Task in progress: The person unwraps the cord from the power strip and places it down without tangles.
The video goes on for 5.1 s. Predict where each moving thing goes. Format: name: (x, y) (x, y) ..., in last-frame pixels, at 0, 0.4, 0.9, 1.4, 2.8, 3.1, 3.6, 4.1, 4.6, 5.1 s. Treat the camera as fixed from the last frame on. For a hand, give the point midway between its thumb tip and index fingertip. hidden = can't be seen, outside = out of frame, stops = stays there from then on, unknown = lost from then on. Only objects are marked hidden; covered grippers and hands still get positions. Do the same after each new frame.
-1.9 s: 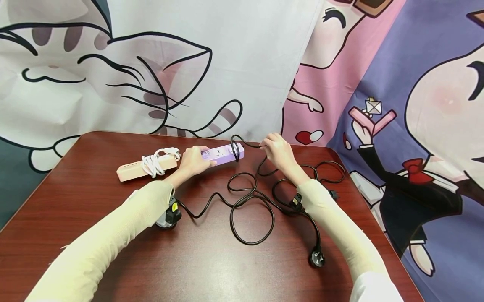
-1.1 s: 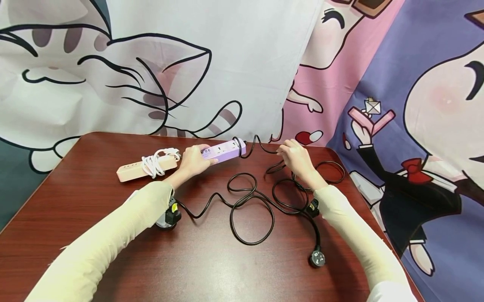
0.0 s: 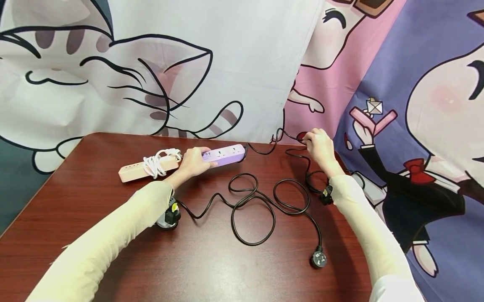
left hand: (212, 157) (212, 155) (210, 157) (210, 161) (207, 165) (207, 160) (201, 162) (164, 165) (137, 160) (138, 158)
right hand: (304, 140) (303, 145) (298, 149) (288, 152) (275, 163) (271, 163) (262, 160) (242, 154) (209, 145) (185, 140)

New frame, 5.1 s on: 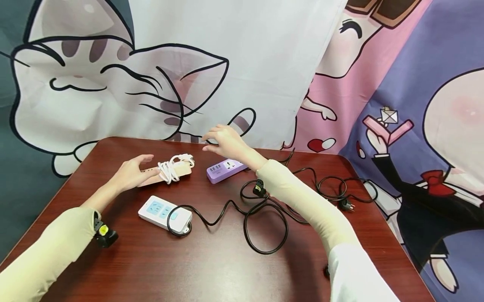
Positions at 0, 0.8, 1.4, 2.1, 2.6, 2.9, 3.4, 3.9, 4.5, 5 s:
left hand: (154, 163) (154, 171) (155, 176) (155, 179) (155, 180) (155, 180) (155, 180) (155, 180) (151, 176) (147, 172)
right hand: (201, 146) (180, 152) (171, 162) (170, 168) (169, 170) (168, 170) (169, 172) (173, 172) (176, 176) (176, 170)

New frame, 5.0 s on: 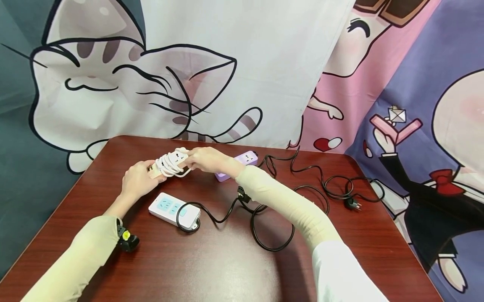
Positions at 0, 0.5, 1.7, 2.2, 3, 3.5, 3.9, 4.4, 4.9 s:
right hand: (185, 168) (194, 166) (199, 153) (198, 147) (196, 145) (198, 145) (204, 148) (209, 149) (213, 149)

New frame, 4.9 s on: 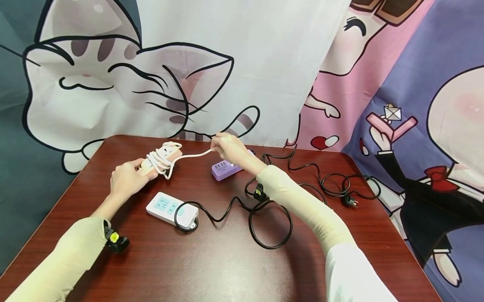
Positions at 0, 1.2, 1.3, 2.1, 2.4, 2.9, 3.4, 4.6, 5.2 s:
peach power strip with white cord: (157, 163) (160, 168) (161, 168) (162, 172) (163, 172) (163, 173) (163, 175) (161, 174) (150, 167)
left hand: (147, 167) (152, 171) (151, 171) (151, 172) (152, 173) (152, 173) (153, 175) (151, 174) (140, 171)
right hand: (211, 149) (216, 142) (216, 141) (216, 135) (216, 133) (215, 128) (211, 123) (205, 112) (209, 117)

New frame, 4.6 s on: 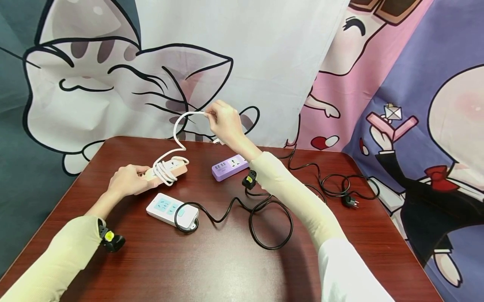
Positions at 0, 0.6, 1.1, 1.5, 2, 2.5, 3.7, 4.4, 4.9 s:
peach power strip with white cord: (160, 174) (150, 168) (145, 168) (148, 170) (151, 170) (150, 169) (153, 165) (152, 170) (146, 169)
left hand: (151, 175) (140, 172) (136, 173) (138, 173) (141, 174) (140, 173) (143, 169) (142, 173) (137, 171)
right hand: (204, 113) (208, 118) (214, 129) (215, 137) (221, 143) (219, 141) (187, 165) (192, 145) (195, 145)

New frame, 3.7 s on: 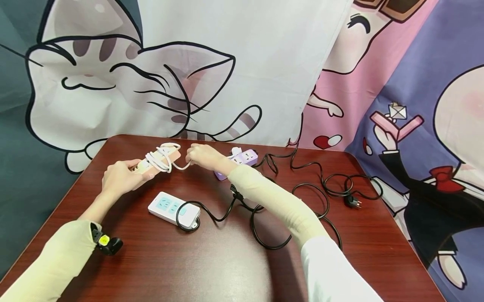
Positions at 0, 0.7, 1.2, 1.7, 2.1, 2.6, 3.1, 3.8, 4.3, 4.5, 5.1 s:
peach power strip with white cord: (154, 164) (154, 169) (148, 167) (141, 161) (133, 156) (133, 154) (141, 155) (150, 158) stops
left hand: (145, 168) (144, 171) (139, 170) (131, 166) (124, 162) (126, 158) (132, 159) (141, 160) stops
right hand: (188, 164) (193, 144) (197, 144) (198, 144) (198, 143) (193, 149) (181, 145) (174, 152) (181, 154) (183, 158) (184, 152)

